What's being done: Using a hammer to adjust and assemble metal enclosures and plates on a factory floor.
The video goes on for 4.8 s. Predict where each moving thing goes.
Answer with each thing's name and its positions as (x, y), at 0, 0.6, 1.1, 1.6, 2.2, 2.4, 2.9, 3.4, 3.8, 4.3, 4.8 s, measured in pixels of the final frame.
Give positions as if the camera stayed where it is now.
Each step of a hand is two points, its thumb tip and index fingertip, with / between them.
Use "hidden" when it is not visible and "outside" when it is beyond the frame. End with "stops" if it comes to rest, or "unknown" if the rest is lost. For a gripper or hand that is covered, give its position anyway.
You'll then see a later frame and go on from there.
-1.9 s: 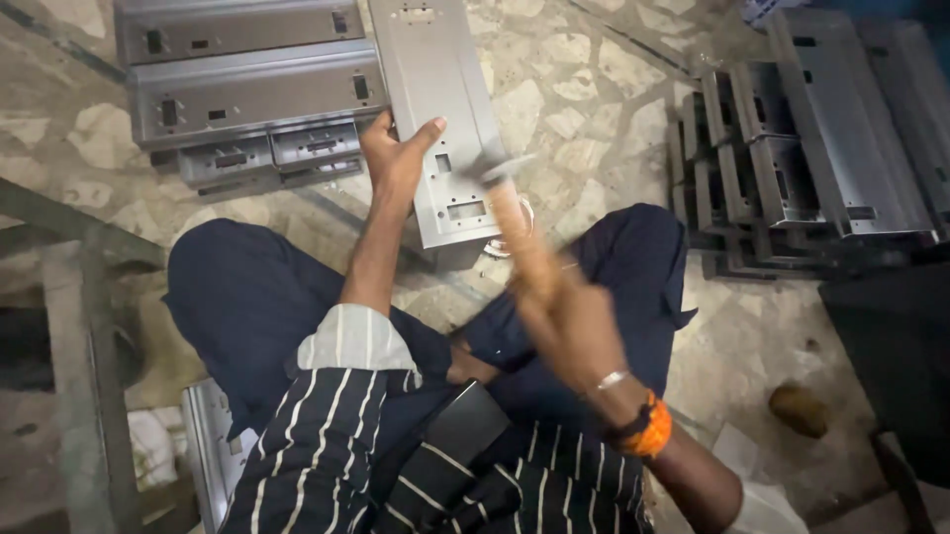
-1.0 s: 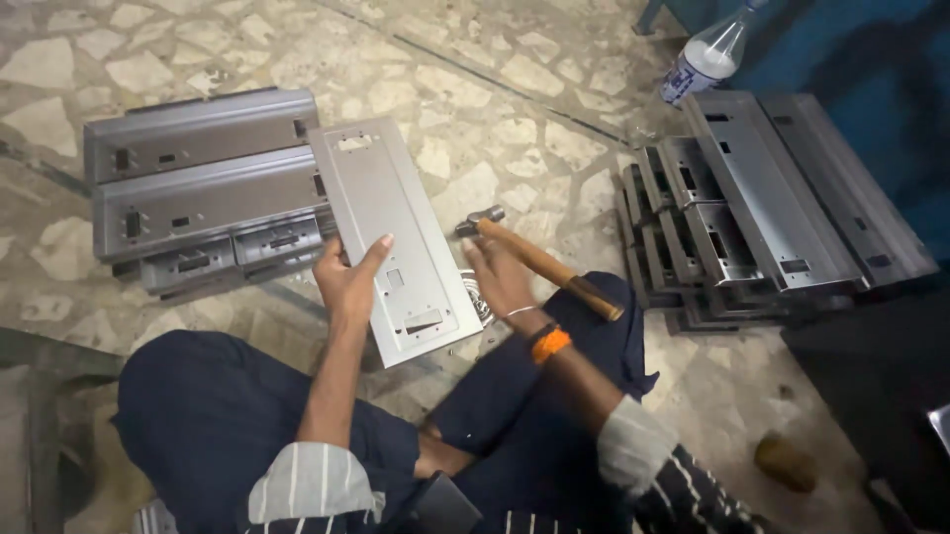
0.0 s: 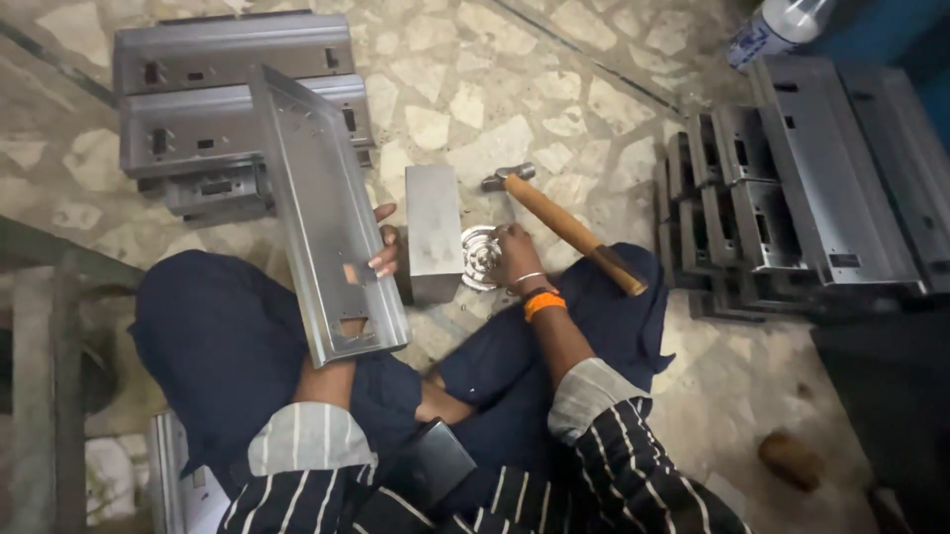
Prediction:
silver metal panel with cutouts: (330, 220) (332, 215) (341, 212) (343, 211) (338, 208) (341, 209) (335, 209) (338, 209) (334, 199) (430, 164) (426, 168)
left hand: (329, 226)/(389, 207) (337, 228)/(388, 212) (341, 224)/(395, 213) (341, 224)/(395, 213) (349, 225)/(394, 211) (349, 225)/(396, 211) (341, 224)/(394, 209) (344, 222)/(398, 208) (336, 224)/(387, 206) (371, 186)/(392, 165) (405, 205)/(405, 193)
right hand: (483, 271)/(489, 238) (478, 256)/(477, 244) (475, 255)/(473, 247) (482, 244)/(482, 246) (436, 263)/(429, 257) (435, 270)/(419, 246) (459, 267)/(452, 257) (452, 265)/(454, 241) (461, 274)/(461, 253) (476, 298)/(481, 264) (468, 291)/(473, 262)

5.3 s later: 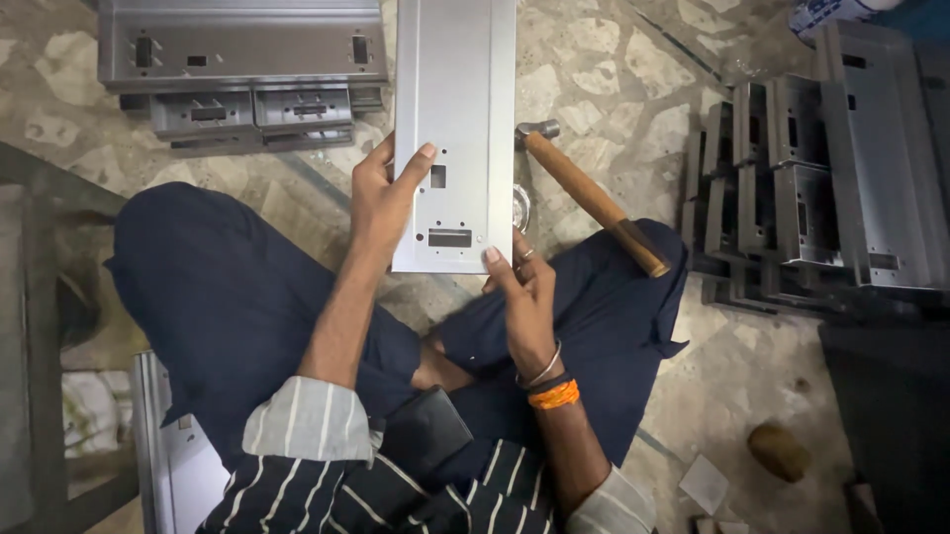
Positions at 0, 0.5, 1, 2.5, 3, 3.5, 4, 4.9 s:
hammer with wooden handle: (586, 194) (586, 194) (586, 194) (589, 192) (593, 270) (541, 314) (517, 306) (535, 286)
left hand: (429, 151)/(421, 128) (429, 155)/(420, 126) (435, 156)/(429, 132) (438, 167)/(429, 146) (446, 166)/(438, 148) (449, 163)/(439, 142) (446, 163)/(441, 142) (452, 164)/(445, 148)
right hand: (489, 252)/(493, 223) (489, 255)/(497, 222) (491, 253)/(497, 224) (571, 189)/(581, 175) (548, 290)/(562, 279) (508, 335)/(525, 316) (495, 328)/(513, 298) (512, 314)/(527, 294)

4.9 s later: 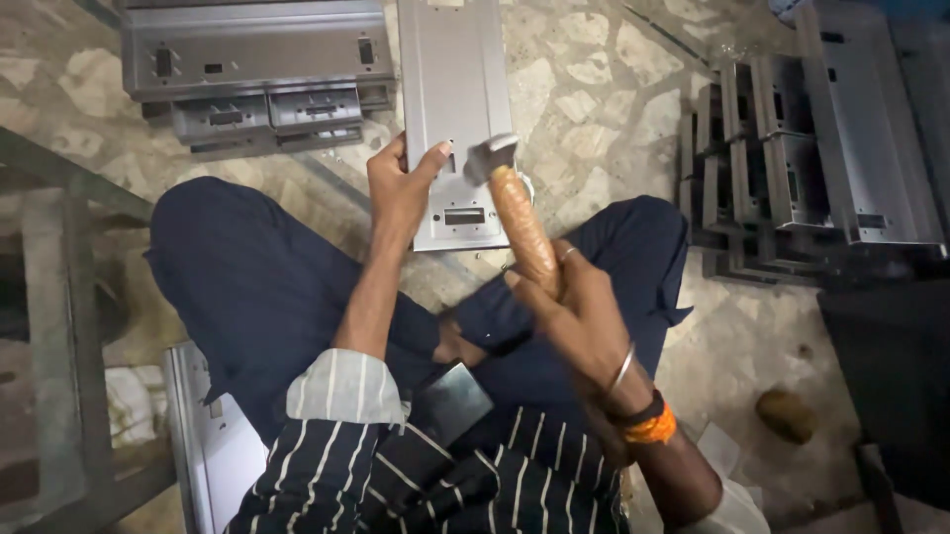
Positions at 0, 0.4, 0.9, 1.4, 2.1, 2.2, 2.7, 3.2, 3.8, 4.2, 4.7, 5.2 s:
silver metal panel with cutouts: (456, 110) (457, 110) (455, 111) (456, 108) (449, 106) (451, 108) (455, 106) (448, 111) (451, 100) (420, 75) (315, 125) (340, 128)
hammer with wooden handle: (530, 245) (530, 256) (525, 255) (530, 267) (573, 218) (674, 157) (600, 180) (545, 237) (581, 160) (582, 168) stops
left hand: (445, 149)/(438, 135) (444, 148)/(438, 134) (444, 149)/(438, 136) (445, 150)/(438, 141) (441, 146)/(436, 137) (441, 149)/(433, 136) (442, 149)/(436, 138) (440, 149)/(438, 144) (421, 132)/(423, 126) (392, 131)/(411, 126) (344, 149)/(404, 132) (361, 157)/(417, 147)
right hand: (511, 281)/(524, 263) (513, 284)/(536, 270) (508, 287)/(527, 277) (524, 297)/(540, 274) (547, 244)/(558, 224) (619, 201)/(627, 210) (565, 207)/(583, 210) (522, 248)/(537, 264) (544, 149)/(558, 132) (477, 104)/(485, 107) (499, 197)/(507, 173) (489, 210)/(493, 173)

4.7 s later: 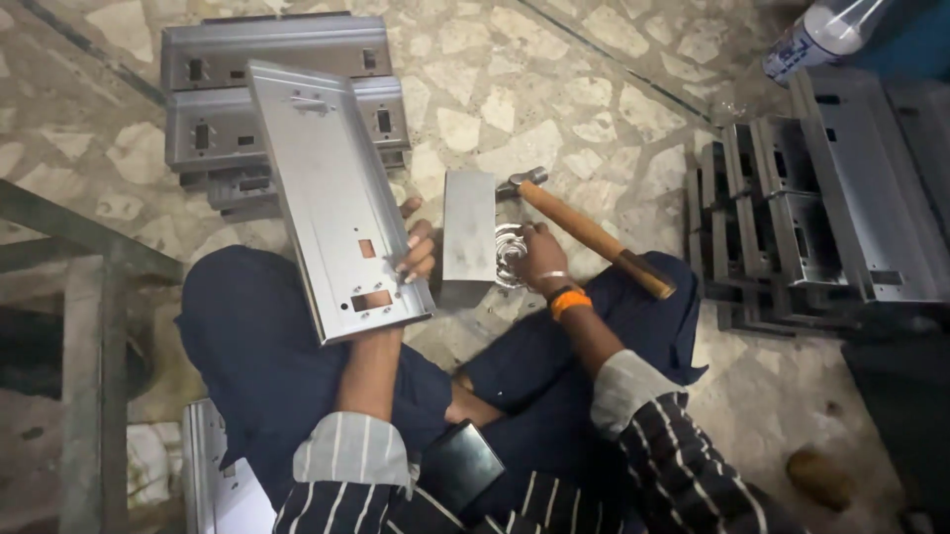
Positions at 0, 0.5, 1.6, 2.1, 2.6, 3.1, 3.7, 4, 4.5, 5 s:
silver metal panel with cutouts: (335, 200) (358, 201) (358, 193) (365, 190) (368, 192) (364, 194) (363, 198) (367, 196) (362, 181) (476, 175)
left hand: (361, 221)/(417, 204) (377, 227)/(430, 216) (379, 221)/(429, 217) (380, 222)/(434, 213) (383, 221)/(435, 216) (377, 222)/(432, 215) (377, 225)/(431, 218) (379, 224)/(432, 219) (379, 220)/(426, 220) (425, 215)/(442, 212)
right hand: (511, 255)/(518, 232) (500, 268)/(504, 233) (540, 231)/(537, 234) (475, 264)/(468, 258) (475, 268)/(468, 250) (530, 321)/(524, 310) (486, 244)/(485, 224) (476, 241)/(476, 227) (503, 256)/(504, 245) (515, 292)/(516, 268)

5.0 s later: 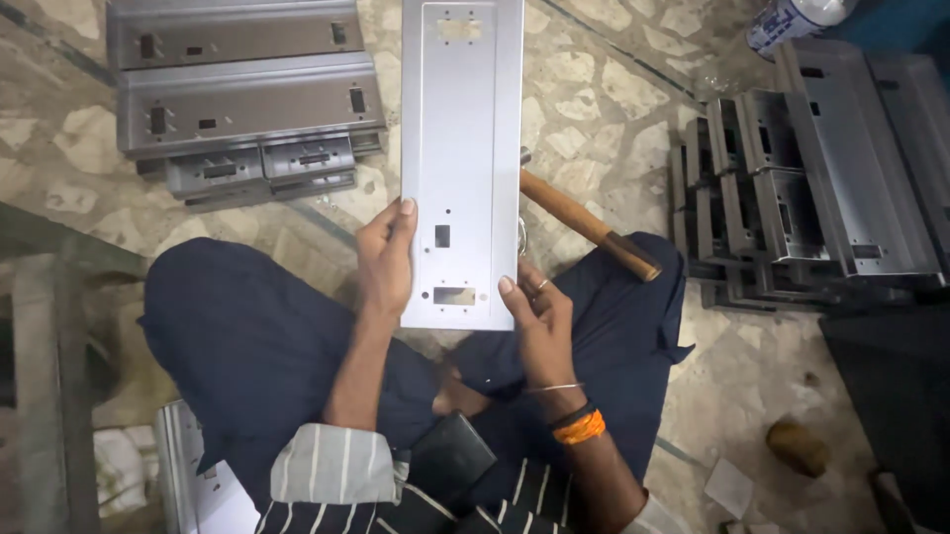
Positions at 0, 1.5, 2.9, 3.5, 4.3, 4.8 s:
silver metal panel with cutouts: (462, 160) (470, 172) (464, 169) (459, 178) stops
hammer with wooden handle: (576, 217) (576, 217) (576, 217) (576, 217) (576, 217) (566, 179)
left hand: (408, 205)/(426, 200) (411, 196)/(422, 199) (433, 196)/(424, 187) (429, 204)/(420, 194) (432, 208)/(422, 197) (422, 200)/(419, 195)
right hand: (505, 284)/(505, 258) (515, 285)/(504, 269) (513, 270)/(502, 260) (514, 274)/(504, 260) (538, 224)/(551, 229) (546, 178)/(558, 190)

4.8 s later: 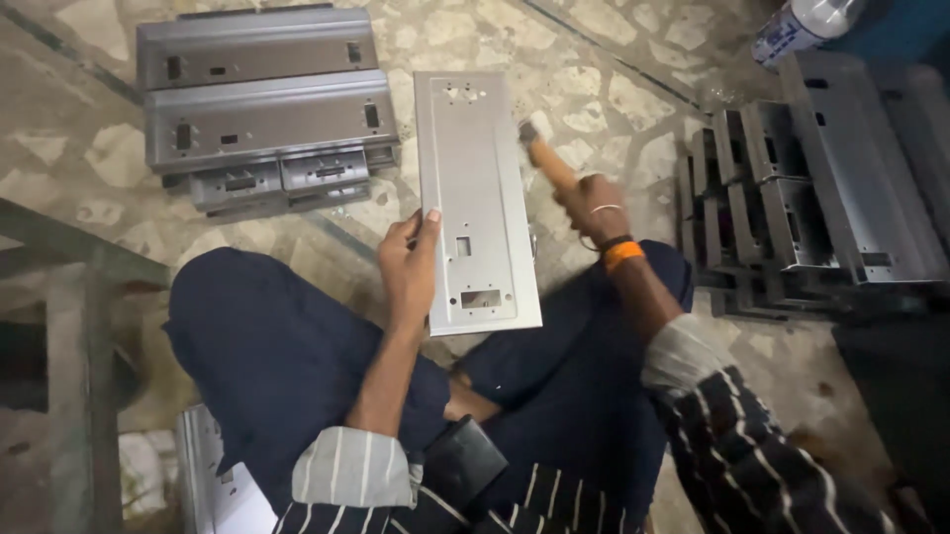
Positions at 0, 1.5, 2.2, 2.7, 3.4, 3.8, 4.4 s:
hammer with wooden handle: (576, 196) (595, 268) (542, 263) (544, 265) (541, 275) (602, 272) (690, 231)
right hand: (556, 195)/(569, 207) (555, 264)/(575, 253) (529, 279)/(560, 275) (534, 291)/(560, 277) (524, 293)/(557, 288) (568, 277)/(592, 249) (617, 241)/(640, 230)

